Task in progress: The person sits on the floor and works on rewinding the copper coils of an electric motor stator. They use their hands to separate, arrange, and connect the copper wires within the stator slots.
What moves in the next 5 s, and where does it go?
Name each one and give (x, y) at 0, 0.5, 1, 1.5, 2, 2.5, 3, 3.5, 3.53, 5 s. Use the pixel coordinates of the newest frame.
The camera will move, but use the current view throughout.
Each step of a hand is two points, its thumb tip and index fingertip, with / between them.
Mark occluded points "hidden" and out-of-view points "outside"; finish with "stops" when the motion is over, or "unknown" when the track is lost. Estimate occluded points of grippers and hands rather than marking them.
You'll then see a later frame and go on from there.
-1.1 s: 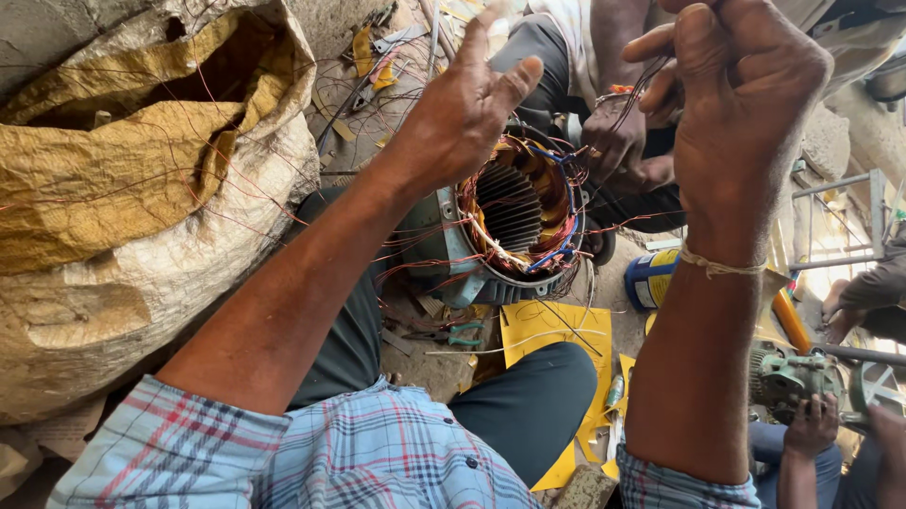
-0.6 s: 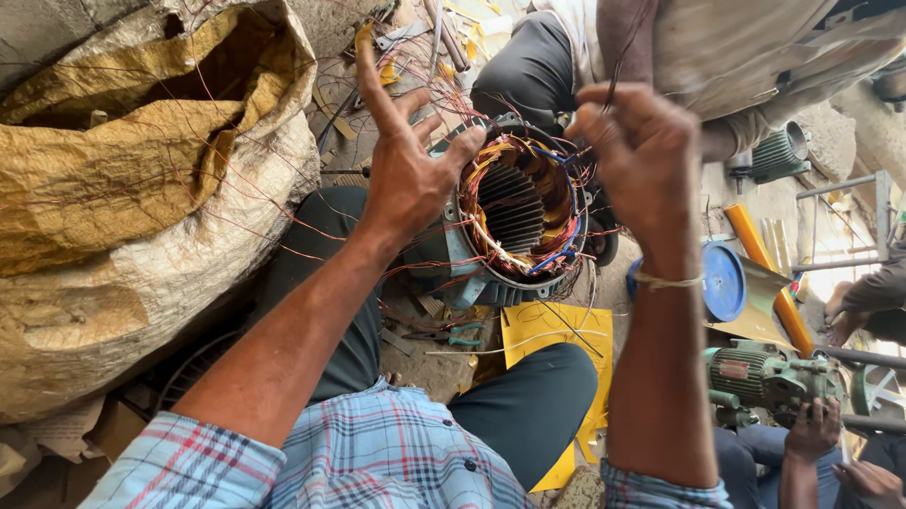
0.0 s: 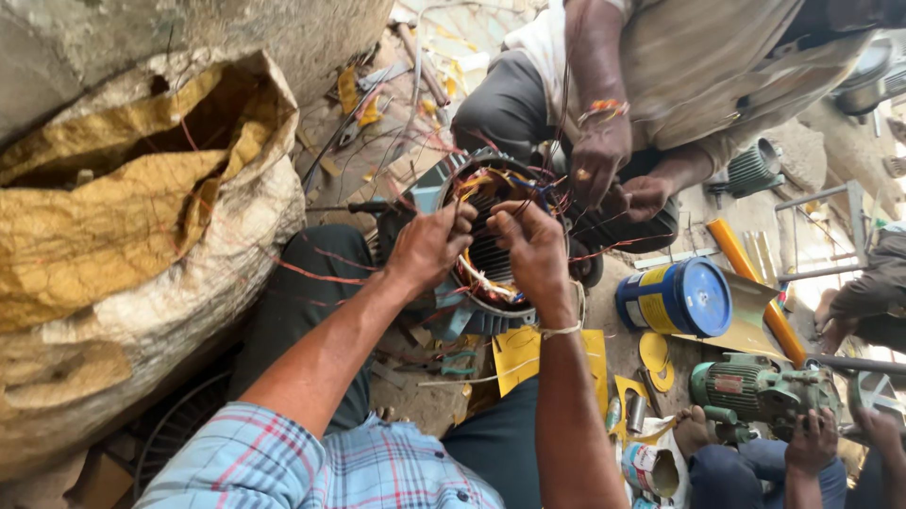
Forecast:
thin copper wire strand: (478, 215) (480, 217) (481, 219) (479, 219) (478, 220) (478, 215) (478, 217) (476, 217) (476, 217) (474, 235)
right hand: (500, 215)/(494, 212) (494, 219)/(489, 215) (495, 222)/(490, 218) (495, 220)/(489, 217) (495, 219)/(491, 215) (490, 218)/(486, 215) (490, 218)/(486, 216) (490, 217)/(486, 215) (491, 218)/(486, 215) (496, 233)/(490, 231)

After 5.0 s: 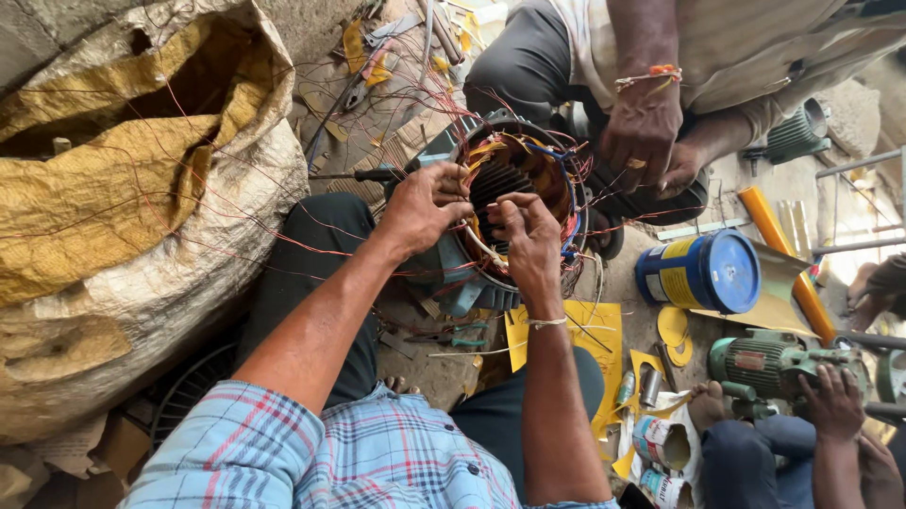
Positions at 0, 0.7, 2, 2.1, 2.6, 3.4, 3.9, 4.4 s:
thin copper wire strand: (481, 205) (477, 206) (473, 195) (477, 197) (472, 203) (489, 207) (492, 141) (474, 154)
left hand: (469, 209)/(467, 180) (460, 180)/(464, 180) (473, 206)/(475, 186) (474, 205)/(478, 182) (474, 199)/(476, 176) (471, 197)/(472, 187) (469, 201)/(472, 193) (471, 209)/(470, 203)
right hand: (505, 203)/(499, 201) (506, 209)/(498, 209) (490, 219)/(492, 181) (490, 223)/(494, 178) (495, 223)/(506, 181) (525, 213)/(521, 207) (528, 109)/(513, 90) (487, 115)/(486, 104)

